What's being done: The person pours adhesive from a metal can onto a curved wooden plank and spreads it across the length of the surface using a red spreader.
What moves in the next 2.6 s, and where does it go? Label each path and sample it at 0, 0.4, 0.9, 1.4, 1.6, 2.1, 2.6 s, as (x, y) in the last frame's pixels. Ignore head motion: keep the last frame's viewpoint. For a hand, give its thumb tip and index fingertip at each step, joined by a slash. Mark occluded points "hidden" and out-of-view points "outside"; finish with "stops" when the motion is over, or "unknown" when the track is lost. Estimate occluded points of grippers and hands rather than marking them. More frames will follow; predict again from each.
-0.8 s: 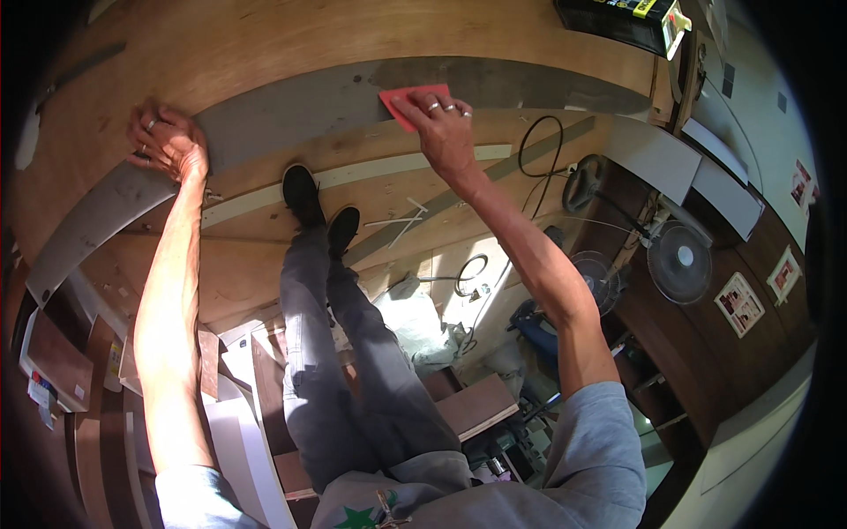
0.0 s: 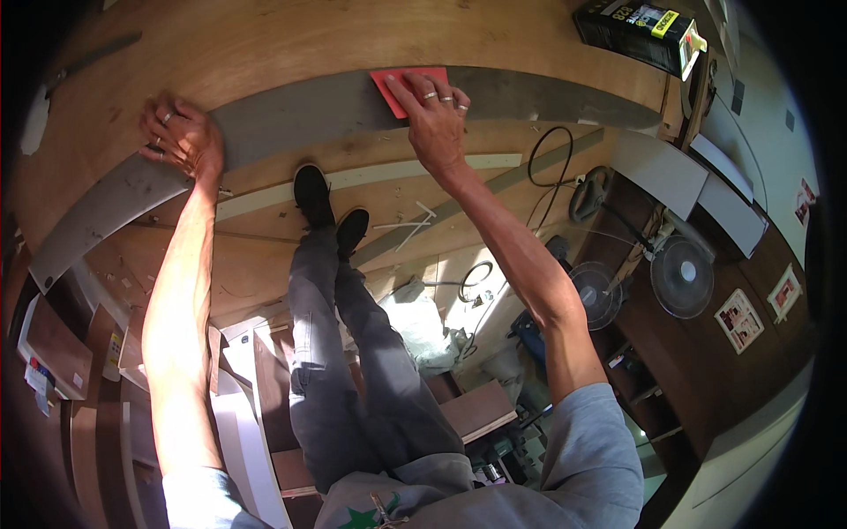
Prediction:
red plastic spreader: (409, 90) (417, 118) (444, 92) (378, 103) (416, 90) (395, 112) (406, 155)
right hand: (415, 106)/(392, 81) (431, 133)/(413, 104) (449, 116)/(448, 83) (398, 120)/(386, 89) (426, 113)/(420, 82) (400, 128)/(381, 104) (420, 167)/(397, 143)

